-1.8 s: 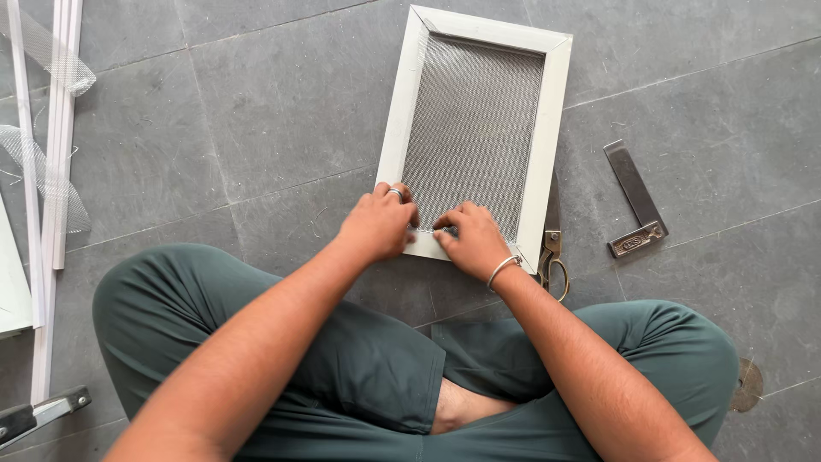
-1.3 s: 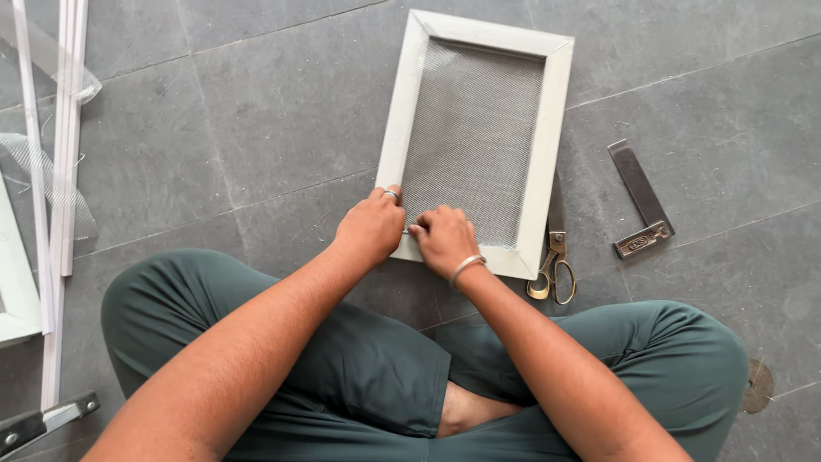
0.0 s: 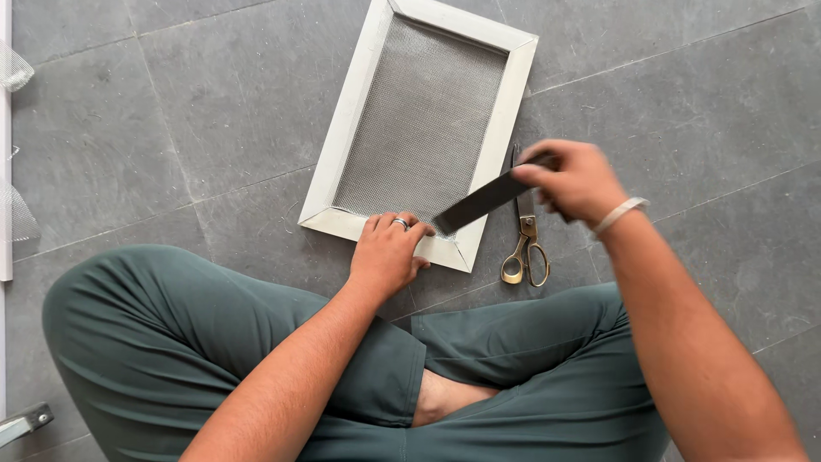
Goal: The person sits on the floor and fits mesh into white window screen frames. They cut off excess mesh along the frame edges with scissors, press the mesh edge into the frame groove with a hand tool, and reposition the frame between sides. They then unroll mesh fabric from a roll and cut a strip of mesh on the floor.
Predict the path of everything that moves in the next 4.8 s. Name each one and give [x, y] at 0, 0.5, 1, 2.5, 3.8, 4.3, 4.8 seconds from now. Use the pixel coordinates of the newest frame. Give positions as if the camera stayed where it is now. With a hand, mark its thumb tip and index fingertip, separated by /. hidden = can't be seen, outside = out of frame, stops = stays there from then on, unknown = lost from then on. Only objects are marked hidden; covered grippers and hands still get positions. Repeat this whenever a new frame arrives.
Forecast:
white window screen frame with mesh: [421, 126] [429, 115] [453, 113] [467, 134] [459, 126] [454, 131] [432, 133]
dark metal L-shaped try square: [494, 194] [476, 173] [478, 197] [418, 162] [384, 120] [352, 118] [454, 189]
left hand: [427, 266]/[429, 231] [433, 243]/[431, 212] [456, 249]/[454, 186] [352, 125]/[338, 106] [340, 124]/[329, 107] [333, 127]/[327, 111] [320, 137]/[311, 122]
right hand: [521, 173]/[522, 169] [481, 151]/[487, 142] [490, 185]/[491, 174] [424, 147]/[432, 140] [385, 102]/[394, 98] [345, 96]/[357, 84] [459, 177]/[460, 173]

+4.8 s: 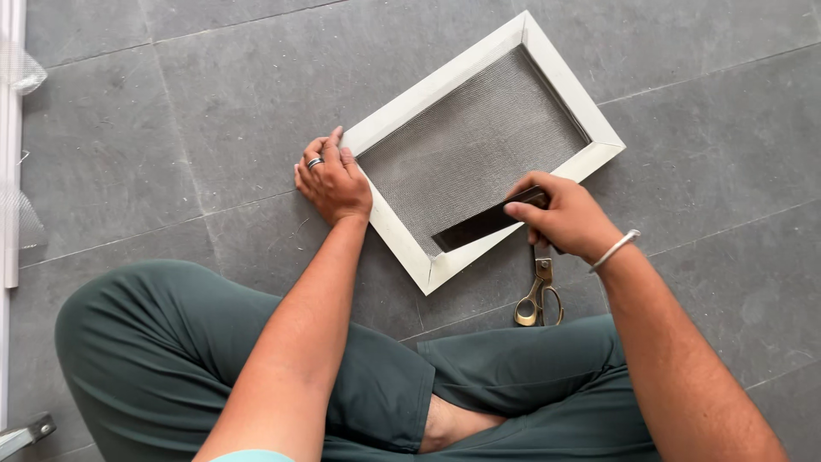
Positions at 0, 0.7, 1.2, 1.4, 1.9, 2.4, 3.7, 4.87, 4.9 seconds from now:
white window screen frame with mesh: [472, 151] [484, 175] [489, 170] [485, 171] [482, 180] [493, 185] [485, 179] [456, 152] [455, 151]
dark metal L-shaped try square: [498, 218] [503, 205] [504, 205] [501, 205] [502, 210] [504, 207] [504, 204] [632, 214] [632, 214]
left hand: [346, 149]/[336, 130] [439, 277]/[439, 271] [439, 265]/[436, 262] [441, 262]/[433, 251] [445, 267]/[438, 261] [429, 317]/[446, 282] [428, 320]/[439, 276] [399, 214]/[384, 161] [399, 213]/[383, 160]
right hand: [510, 208]/[510, 203] [536, 211]/[535, 207] [540, 210]/[540, 205] [537, 211]/[538, 207] [539, 219]/[540, 214] [541, 217]/[542, 212] [539, 214]/[540, 209] [518, 219]/[547, 189] [504, 223]/[536, 192]

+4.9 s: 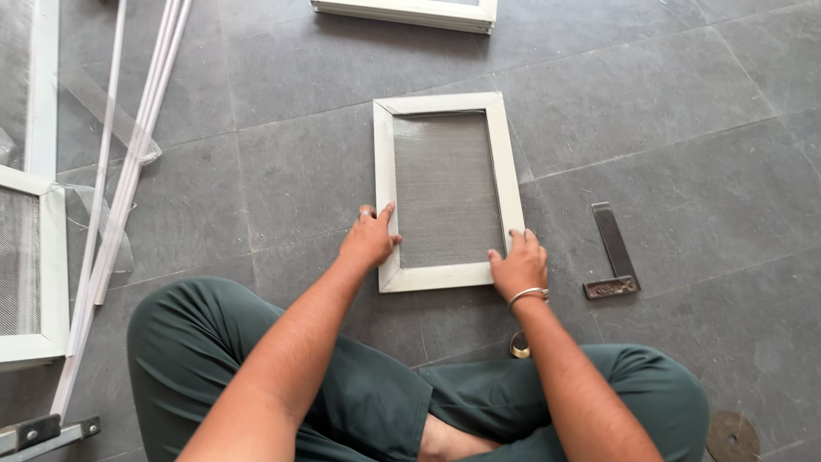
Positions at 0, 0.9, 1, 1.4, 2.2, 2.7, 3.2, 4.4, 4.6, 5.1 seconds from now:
white window screen frame with mesh: [446, 190] [428, 210] [425, 209] [420, 206] [422, 204] [422, 205] stops
left hand: [402, 238]/[392, 198] [392, 282]/[380, 266] [328, 249]/[313, 232] [317, 262]/[332, 239] [463, 291]/[482, 269] [453, 284]/[476, 269] [452, 284]/[476, 271] [485, 267]/[482, 265] [484, 266]/[477, 264] [464, 276]/[463, 265]
right hand: [489, 248]/[514, 223] [507, 271]/[526, 245] [500, 272]/[514, 244] [470, 278]/[474, 251] [510, 285]/[505, 268] [505, 279]/[504, 272] [509, 279]/[507, 274] [500, 273]/[502, 268] [500, 269]/[503, 264] [485, 278]/[489, 267]

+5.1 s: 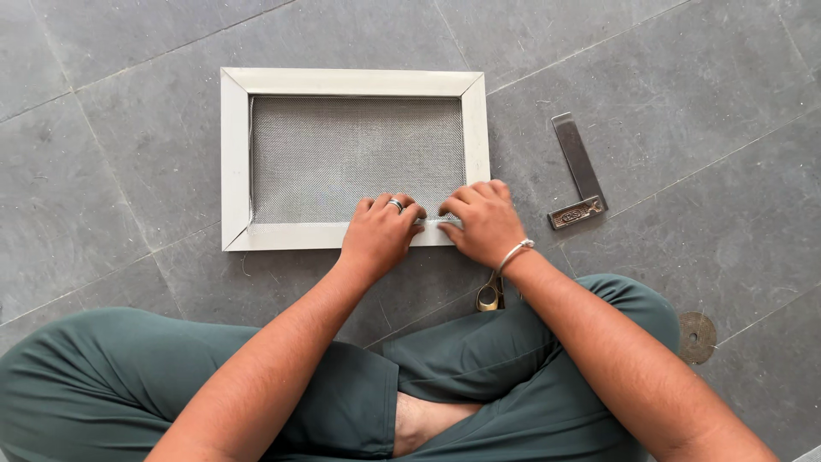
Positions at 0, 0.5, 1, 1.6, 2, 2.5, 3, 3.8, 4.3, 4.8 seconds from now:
white window screen frame with mesh: [357, 158] [357, 158] [358, 159] [358, 162] [356, 164] [355, 172] [351, 176] [348, 188] [341, 190] [339, 202]
left hand: [419, 229]/[416, 216] [418, 213]/[413, 212] [396, 235]/[395, 220] [397, 219]/[390, 218] [368, 244]/[366, 232] [370, 228]/[364, 227] [337, 253]/[335, 242] [316, 268]/[315, 253] [294, 257]/[296, 252] [282, 282]/[285, 265]
right hand: [443, 229]/[447, 215] [432, 217]/[435, 211] [417, 235]/[416, 223] [406, 220]/[410, 219] [385, 243]/[387, 230] [377, 233]/[385, 226] [354, 256]/[356, 242] [345, 257]/[348, 251] [312, 261]/[319, 255] [306, 272]/[309, 266]

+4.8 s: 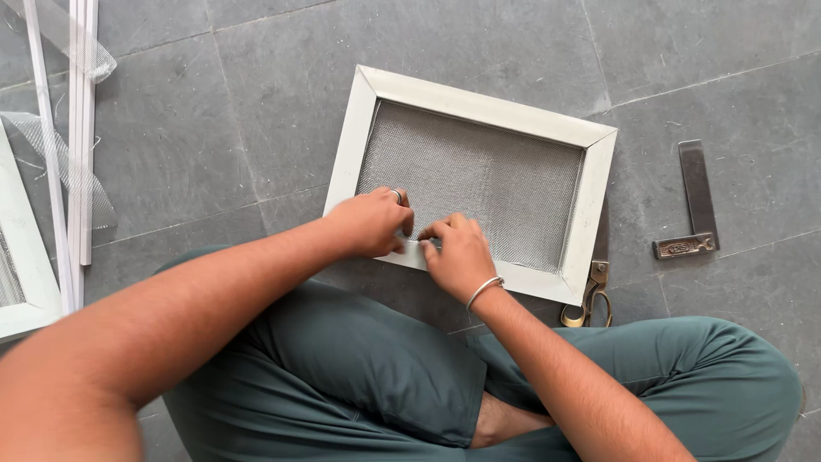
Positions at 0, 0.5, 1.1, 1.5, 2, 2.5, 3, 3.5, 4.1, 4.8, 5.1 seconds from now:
white window screen frame with mesh: [470, 182] [466, 186] [472, 169] [475, 152] [479, 153] [473, 155] [475, 153] [478, 156] [474, 157] [473, 169] [469, 156]
brass-handled scissors: [598, 273] [598, 273] [598, 273] [598, 273] [598, 273] [598, 273] [598, 273] [598, 273] [598, 273] [601, 267] [642, 282]
left hand: [399, 250]/[402, 234] [378, 233]/[380, 227] [362, 242]/[378, 212] [374, 221]/[377, 202] [369, 202]/[371, 200] [356, 227]/[358, 190] [349, 216]/[353, 197] [348, 207]/[355, 202] [361, 204]/[351, 182] [487, 255]/[508, 217] [483, 246]/[506, 224]
right hand: [423, 245]/[424, 240] [401, 243]/[406, 239] [445, 267]/[443, 230] [393, 222]/[397, 206] [391, 204]/[396, 202] [376, 220]/[377, 202] [368, 213]/[372, 206] [370, 214]/[373, 199] [368, 202]/[373, 201] [584, 288]/[628, 262] [671, 293]/[678, 279]

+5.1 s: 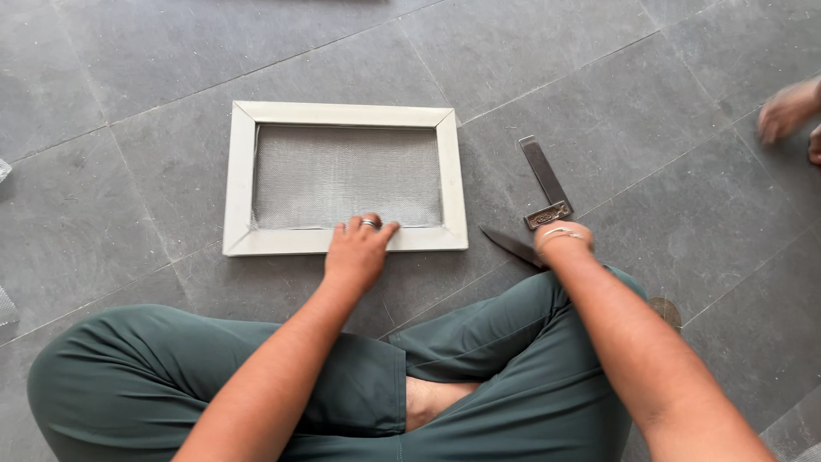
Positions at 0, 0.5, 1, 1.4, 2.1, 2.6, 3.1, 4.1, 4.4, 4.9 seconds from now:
white window screen frame with mesh: [348, 176] [337, 186] [337, 182] [339, 175] [336, 170] [337, 172] [348, 144] [350, 136] stops
dark metal L-shaped try square: [546, 182] [546, 181] [565, 140] [448, 199] [428, 196] [432, 192] [434, 186] [389, 171] [369, 174] [343, 155]
brass-handled scissors: [526, 252] [533, 272] [533, 272] [533, 272] [533, 272] [533, 272] [533, 272] [533, 272] hidden hidden
left hand: [381, 248]/[395, 225] [417, 250]/[412, 244] [417, 245]/[414, 242] [395, 228]/[393, 213] [394, 220]/[401, 209] [392, 226]/[402, 210] [365, 200]/[372, 174] [314, 160]/[286, 133] [315, 157]/[286, 130] [310, 162]/[285, 131]
right hand: [544, 251]/[548, 240] [543, 195]/[561, 201] [566, 152]/[576, 148] [447, 169]/[454, 168] [420, 172]/[431, 167] [421, 176]/[430, 175] [431, 160]/[440, 163] [386, 147]/[392, 149] [364, 153]/[370, 146] [334, 131]/[341, 124]

